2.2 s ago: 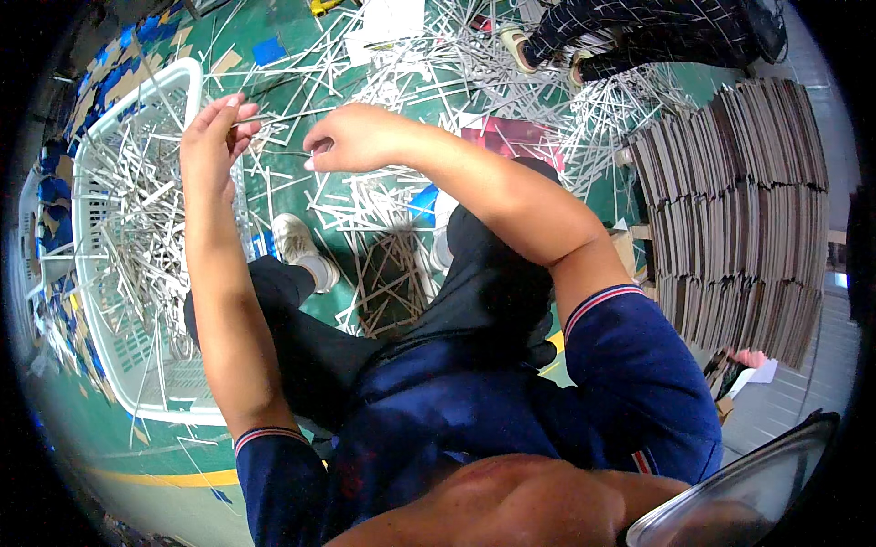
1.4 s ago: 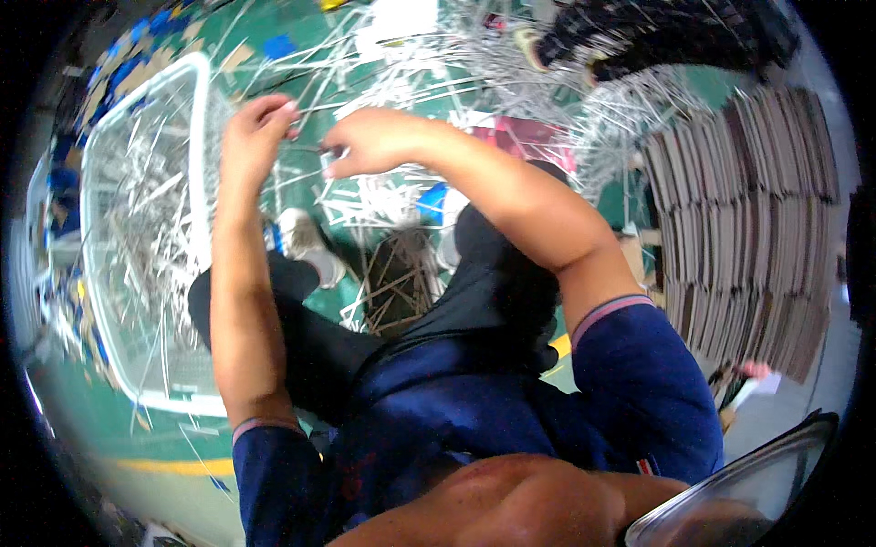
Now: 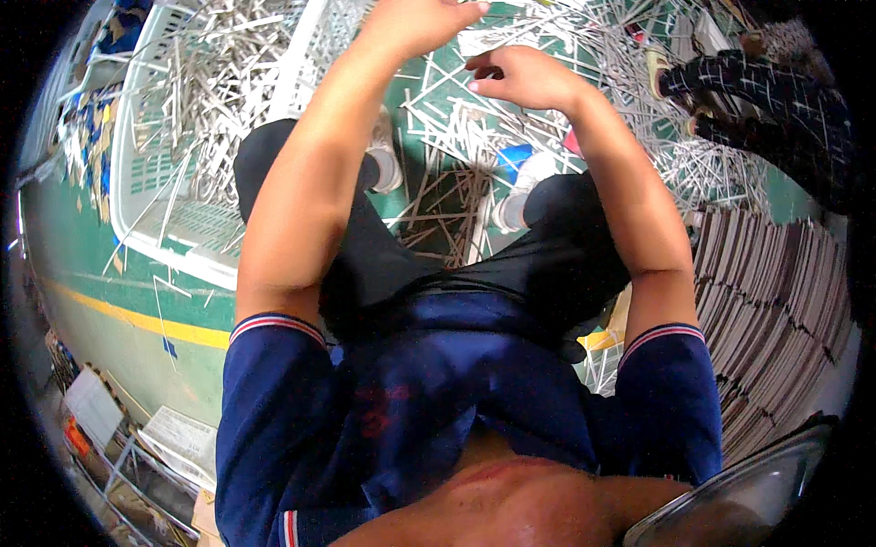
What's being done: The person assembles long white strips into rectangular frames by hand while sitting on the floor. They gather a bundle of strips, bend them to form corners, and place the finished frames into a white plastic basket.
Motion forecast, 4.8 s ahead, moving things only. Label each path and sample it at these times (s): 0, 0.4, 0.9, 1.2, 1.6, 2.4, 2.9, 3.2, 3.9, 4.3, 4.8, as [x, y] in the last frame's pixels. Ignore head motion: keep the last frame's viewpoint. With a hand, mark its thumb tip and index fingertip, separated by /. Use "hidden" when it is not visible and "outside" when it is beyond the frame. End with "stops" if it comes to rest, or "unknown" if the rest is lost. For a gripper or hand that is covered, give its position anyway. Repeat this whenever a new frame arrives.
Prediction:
left hand: [475, 7]/[459, 2] [477, 20]/[461, 13] [478, 38]/[461, 22] [479, 44]/[464, 25] [473, 46]/[462, 31] [448, 42]/[452, 43] [447, 40]/[448, 43] [448, 43]/[449, 44] [446, 44]/[448, 47] stops
right hand: [472, 87]/[473, 67] [465, 89]/[470, 69] [463, 93]/[465, 69] [459, 93]/[462, 70] [458, 95]/[462, 74] [430, 89]/[427, 67] [434, 88]/[435, 69] [434, 88]/[439, 70] [435, 90]/[441, 73] [429, 90]/[435, 76] [436, 94]/[443, 76]

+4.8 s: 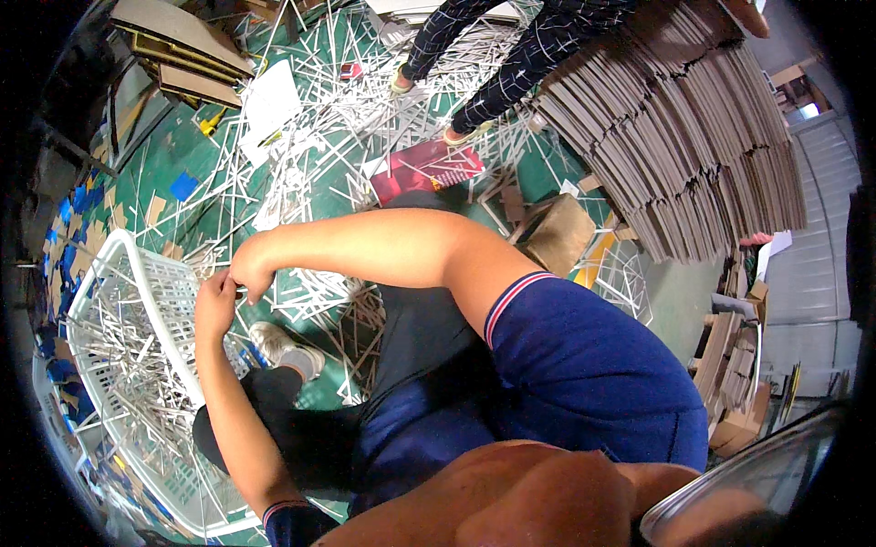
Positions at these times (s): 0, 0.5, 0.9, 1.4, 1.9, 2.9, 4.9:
left hand: [231, 275]/[237, 272] [231, 277]/[236, 274] [242, 279]/[244, 274] [237, 265]/[230, 255] [225, 263]/[217, 260] [253, 314]/[250, 301] [255, 304]/[243, 301]
right hand: [254, 309]/[250, 290] [256, 309]/[253, 290] [265, 304]/[264, 282] [265, 301]/[251, 279] [250, 236]/[249, 218] [247, 347]/[250, 320] [254, 281]/[257, 259]

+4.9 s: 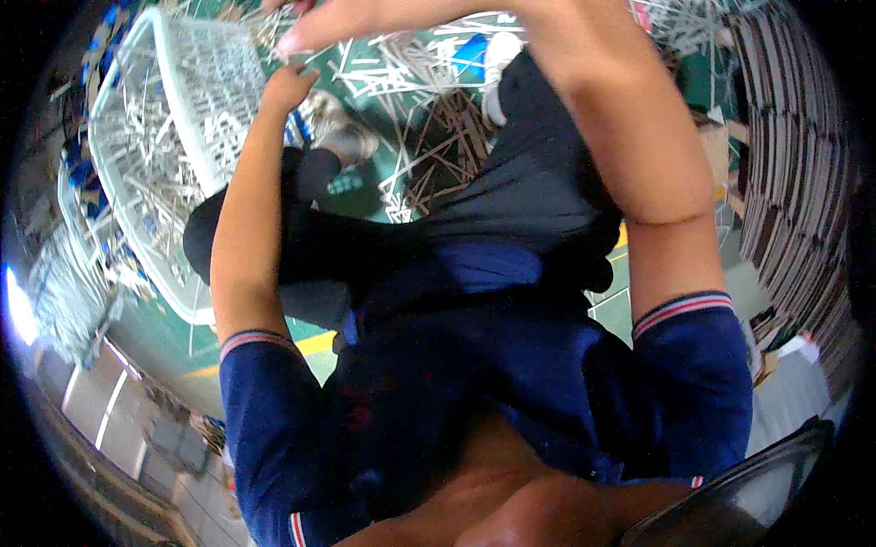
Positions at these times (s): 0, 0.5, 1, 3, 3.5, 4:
bundle of white strips: hidden hidden hidden [479, 84] [472, 92] [438, 110]
left hand: [315, 72]/[302, 67] [369, 90]/[364, 99] [384, 101]/[376, 114] unknown
right hand: [269, 48]/[296, 14] outside [481, 24]/[495, 22] [468, 96]/[482, 94] [454, 110]/[490, 115] [428, 125]/[448, 124]

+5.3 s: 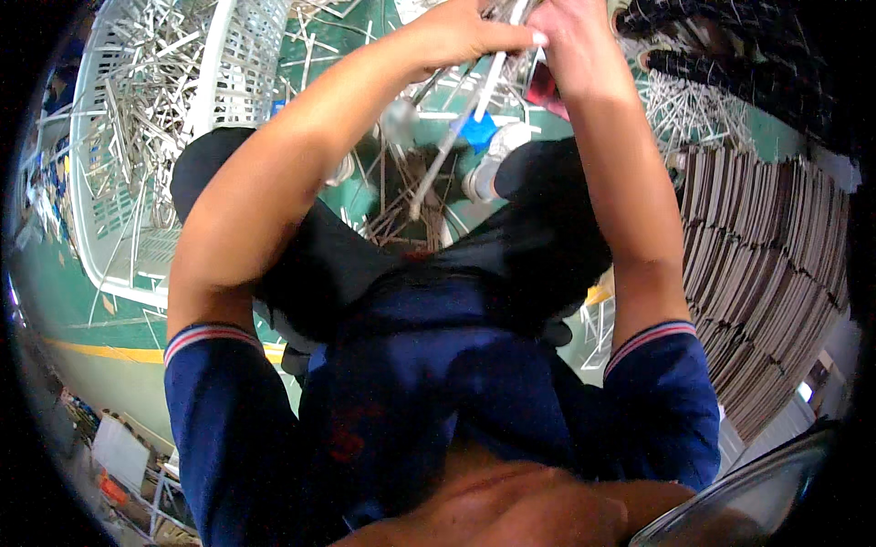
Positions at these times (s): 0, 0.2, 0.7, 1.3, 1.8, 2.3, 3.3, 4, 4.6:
bundle of white strips: [504, 34] [490, 34] [552, 34] [510, 18] [430, 11] [469, 23] outside outside [443, 41]
left hand: [535, 42]/[516, 25] [528, 31]/[506, 33] [548, 54]/[534, 59] outside/[538, 27] outside outside outside outside outside
right hand: outside outside outside outside [444, 24]/outside [481, 44]/outside [452, 13]/outside [440, 80]/[441, 71] [487, 60]/[500, 38]

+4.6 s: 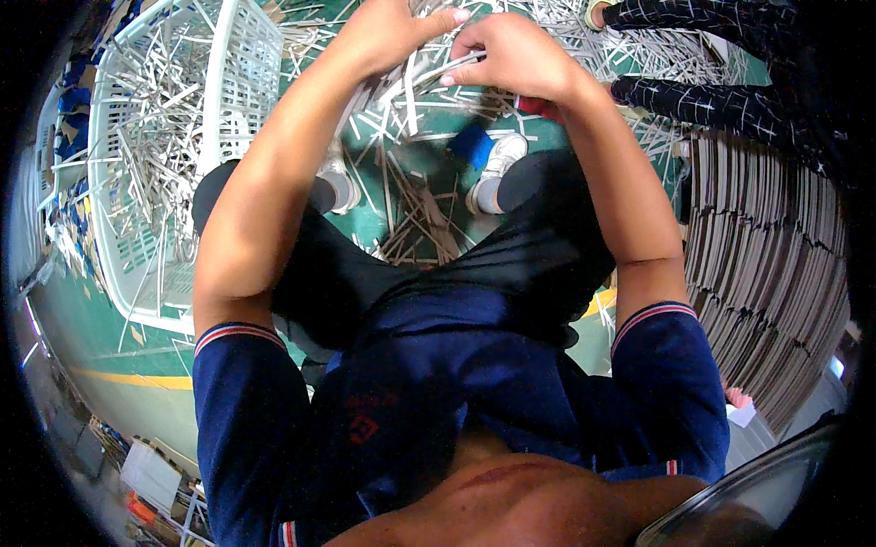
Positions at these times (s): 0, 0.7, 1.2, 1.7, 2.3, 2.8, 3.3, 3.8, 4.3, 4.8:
bundle of white strips: [411, 71] [446, 85] [366, 83] hidden hidden hidden hidden hidden hidden hidden
left hand: [453, 18]/[423, 26] [483, 114]/[482, 90] [399, 36]/[383, 20] [107, 58]/[146, 32] [148, 17]/[162, 6] outside outside outside outside outside
right hand: [452, 83]/[463, 58] [492, 116]/[474, 85] [542, 22]/outside [519, 10]/outside [469, 38]/[464, 21] [450, 62]/[436, 37] [429, 73]/[427, 44] [422, 75]/[418, 44] [443, 55]/[412, 18] outside

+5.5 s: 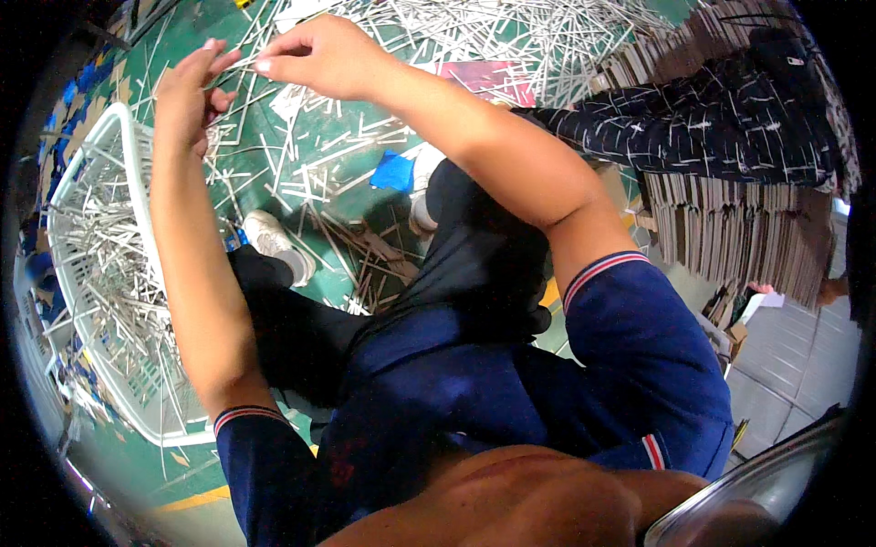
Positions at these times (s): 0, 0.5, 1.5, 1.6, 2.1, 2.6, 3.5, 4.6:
left hand: [215, 36]/[228, 38] [259, 51]/[261, 49] [285, 73]/[280, 67] [287, 75]/[283, 69] [297, 80]/[290, 72] [298, 85]/[287, 89] [297, 105]/[289, 86] [300, 112]/[292, 95]
right hand: [258, 78]/[261, 73] [292, 149]/[292, 125] [304, 165]/[299, 138] [305, 164]/[298, 138] [309, 164]/[300, 141] [305, 168]/[300, 143] [302, 175]/[297, 151] [304, 181]/[298, 156]

